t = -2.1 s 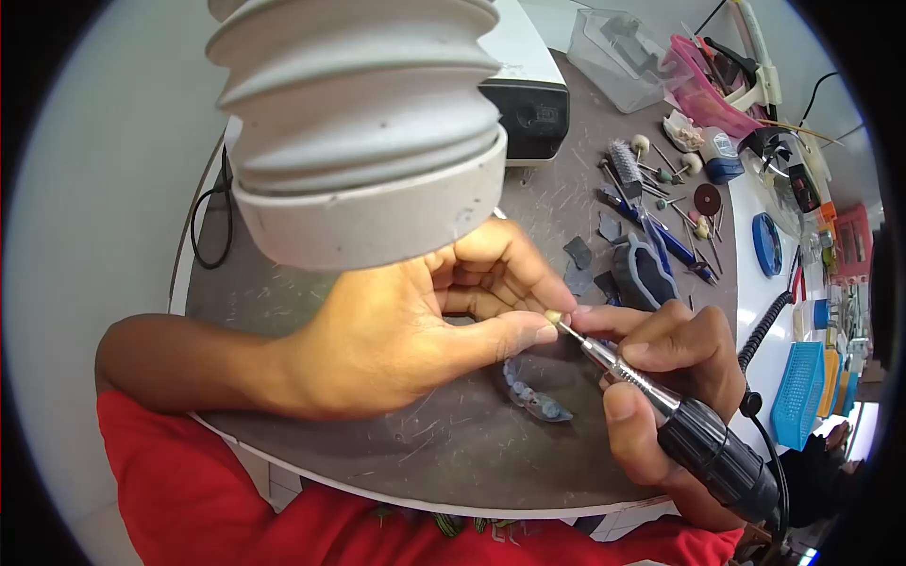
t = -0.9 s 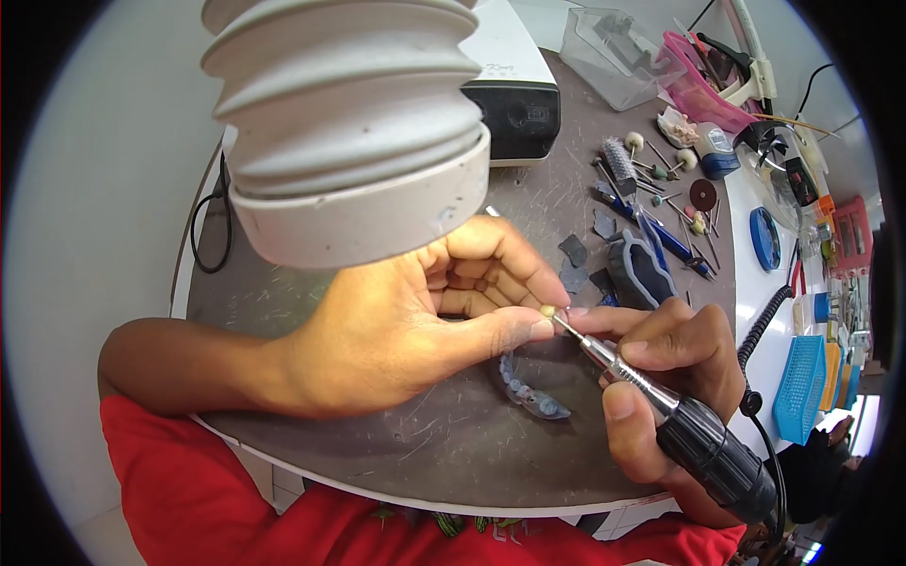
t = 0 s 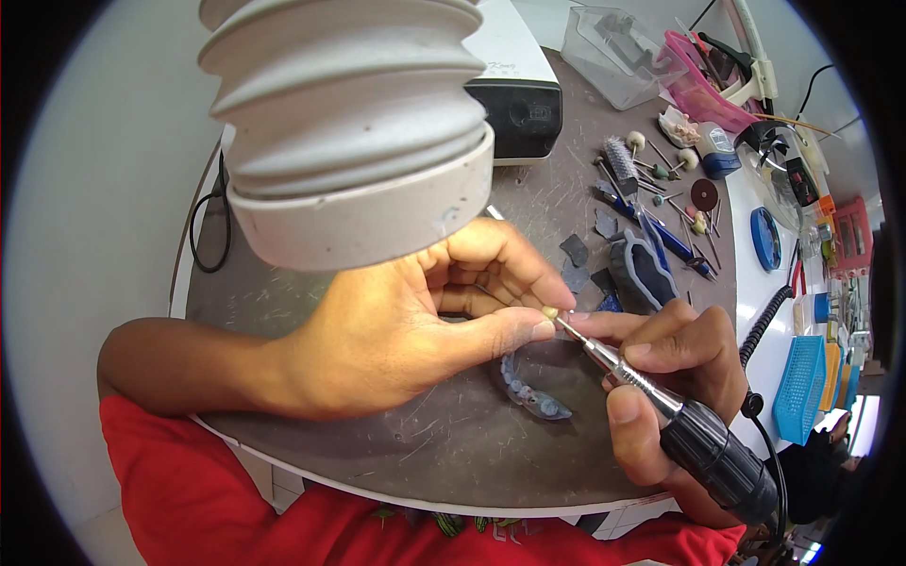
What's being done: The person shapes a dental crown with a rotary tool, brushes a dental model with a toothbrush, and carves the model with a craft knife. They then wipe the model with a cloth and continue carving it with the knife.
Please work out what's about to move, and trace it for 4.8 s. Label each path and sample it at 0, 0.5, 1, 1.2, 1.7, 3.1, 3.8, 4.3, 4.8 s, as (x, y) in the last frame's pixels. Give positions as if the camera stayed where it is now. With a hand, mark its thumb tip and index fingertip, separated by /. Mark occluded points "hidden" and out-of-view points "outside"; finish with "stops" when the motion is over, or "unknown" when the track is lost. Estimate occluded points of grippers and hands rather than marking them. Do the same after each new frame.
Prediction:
small ivory dental crown: (549, 313) hidden hidden hidden (551, 314) (556, 305) (563, 333) stops
black and silver rotary tool: (682, 423) (679, 422) (679, 421) (688, 428) (685, 425) (700, 435) (666, 457) (656, 456) (651, 458)
right hand: (607, 409)/(646, 352) (600, 400)/(634, 353) (602, 398)/(635, 350) (612, 411)/(648, 355) (613, 410)/(650, 358) (619, 407)/(653, 339) (600, 410)/(658, 365) (579, 401)/(629, 371) (570, 408)/(620, 377)

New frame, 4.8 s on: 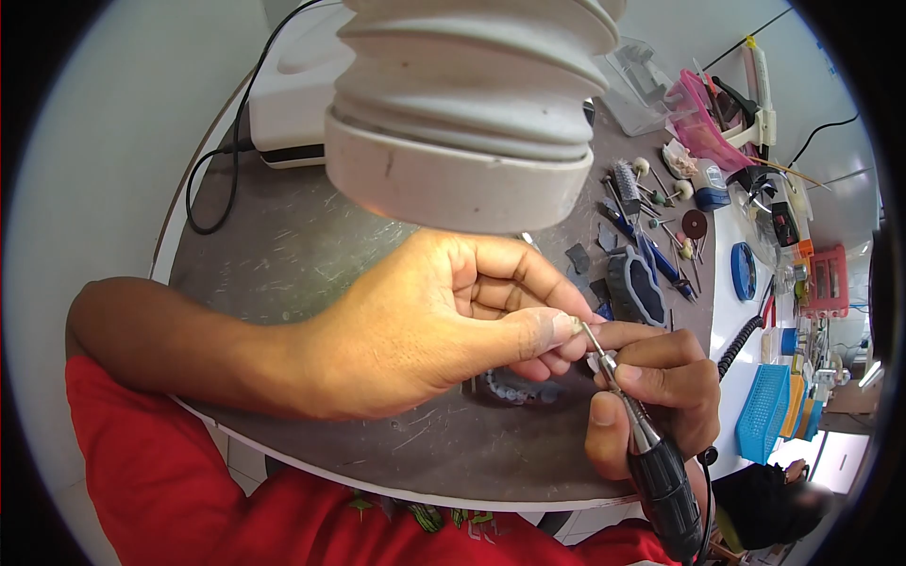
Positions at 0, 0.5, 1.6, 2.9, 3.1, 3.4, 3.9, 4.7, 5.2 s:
right hand: (572, 400)/(626, 372) (571, 403)/(627, 372) (576, 402)/(629, 370) (582, 416)/(624, 375) (588, 417)/(631, 376) (591, 413)/(631, 370) (580, 410)/(620, 369) (562, 407)/(610, 376) (577, 411)/(612, 374)

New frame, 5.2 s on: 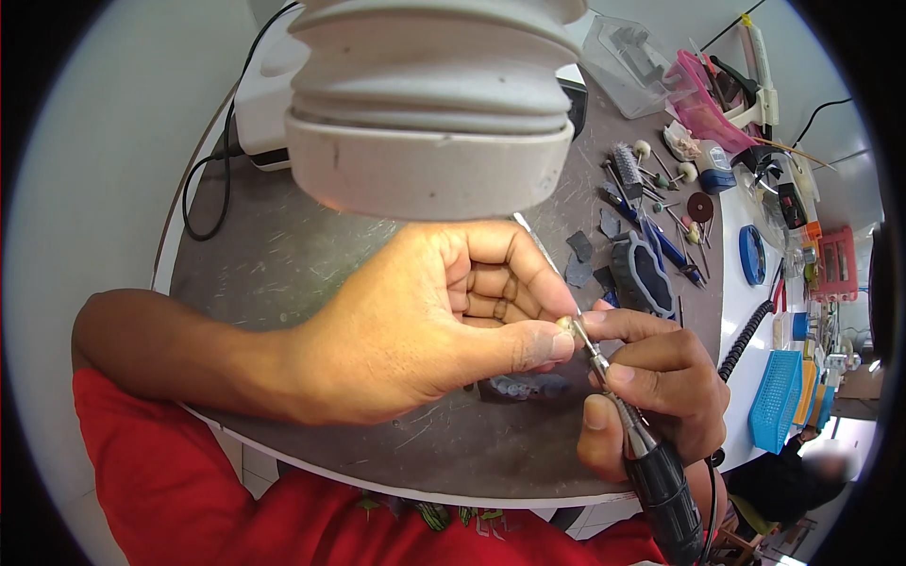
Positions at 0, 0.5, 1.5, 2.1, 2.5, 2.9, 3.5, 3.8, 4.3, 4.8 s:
small ivory dental crown: (565, 324) (570, 321) hidden (572, 278) (568, 301) (580, 327) stops
black and silver rotary tool: (641, 446) (650, 446) (687, 456) (693, 443) (676, 456) (671, 469) (658, 459) (653, 458) stops
left hand: (568, 344)/(560, 314) (564, 336)/(561, 311) (568, 288)/(572, 275) (566, 286)/(586, 263) (569, 319)/(583, 290) (571, 344)/(590, 318) (572, 337)/(583, 315) (570, 338)/(582, 317) (570, 338)/(579, 319) (570, 340)/(581, 324)
right hand: (580, 407)/(616, 367) (586, 411)/(628, 363) (620, 386)/(654, 367) (625, 358)/(666, 338) (626, 371)/(666, 348) (620, 395)/(661, 375) (588, 406)/(640, 381) (583, 407)/(636, 381) (588, 415)/(634, 378) (590, 411)/(633, 380)

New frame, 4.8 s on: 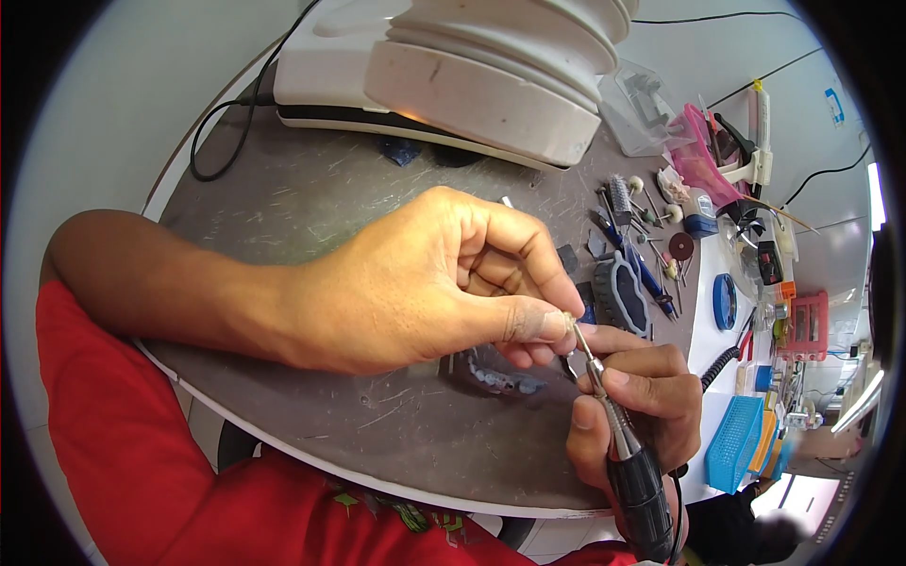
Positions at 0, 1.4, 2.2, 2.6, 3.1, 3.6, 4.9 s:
small ivory dental crown: (568, 318) hidden (570, 286) hidden hidden hidden (617, 410)
black and silver rotary tool: (627, 453) (701, 398) (698, 364) (703, 395) stops
blue-handled toothbrush: (630, 250) (630, 250) (630, 250) (630, 250) (630, 250) (630, 250) (582, 428)
left hand: (559, 325)/(568, 316) (577, 349)/(573, 324) (561, 348)/(589, 251) (570, 356)/(590, 268) (532, 344)/(521, 338) (491, 401)/(508, 359) (495, 386)/(626, 283)
right hand: (568, 404)/(614, 374) (676, 414)/(688, 390) (721, 374)/(734, 362) (582, 351)/(594, 324) (662, 427)/(664, 415) (630, 429)/(632, 410) (586, 508)/(586, 469)

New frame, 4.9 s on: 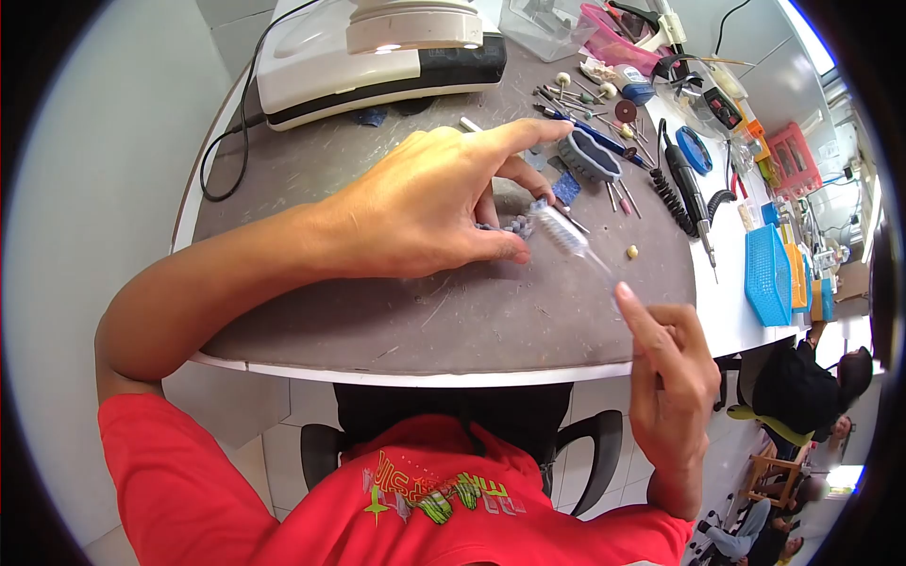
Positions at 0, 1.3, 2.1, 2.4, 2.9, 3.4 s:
grey dental arch model: (510, 226) (509, 232) (513, 197) (519, 140) (489, 131) (485, 126)
blue-handled toothbrush: (609, 275) (589, 251) (644, 201) (644, 208) (645, 218) (645, 218)
silver craft knife: (473, 129) (473, 129) (473, 129) (543, 181) (632, 77) (651, 117)
left hand: (512, 244)/(566, 123) (514, 258)/(571, 144) (505, 227)/(540, 161) (514, 161)/(519, 113) (495, 152)/(513, 101) (490, 143)/(490, 102)
right hand: (646, 339)/(622, 287) (635, 322)/(609, 266) (663, 219)/(659, 188) (565, 194)/(548, 172) (633, 109)/(621, 94) (656, 113)/(656, 106)

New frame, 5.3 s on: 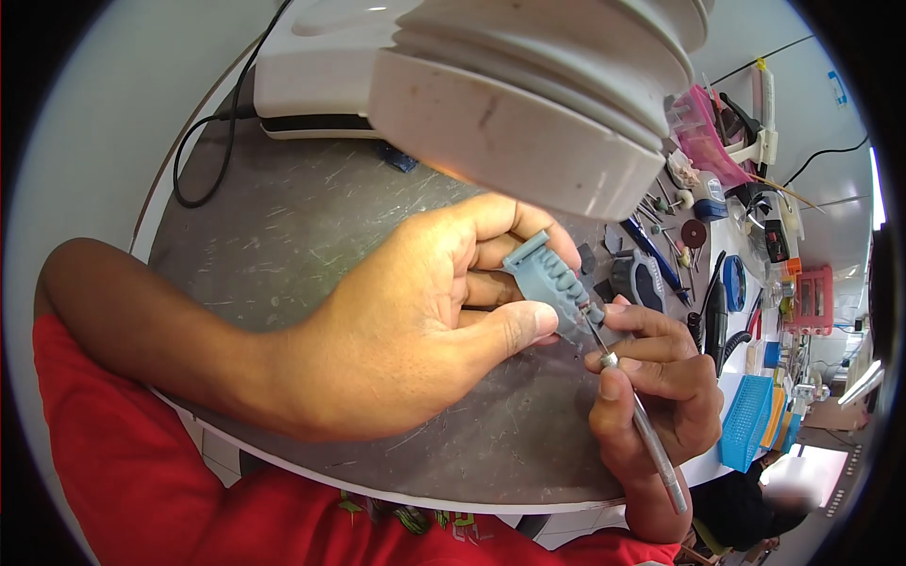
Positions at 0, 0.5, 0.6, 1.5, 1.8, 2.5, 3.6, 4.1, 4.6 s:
grey dental arch model: hidden (555, 287) (555, 287) (566, 296) (570, 303) hidden (572, 304) stops
silver craft knife: (638, 413) (640, 414) (639, 413) (638, 425) (637, 429) (630, 432) stops
right hand: (595, 363)/(629, 364) (599, 364)/(632, 365) (598, 361)/(631, 362) (587, 381)/(637, 365) (584, 383)/(633, 378) (577, 376)/(619, 378) (580, 384)/(621, 379) (572, 380)/(613, 382) (570, 379)/(612, 380)

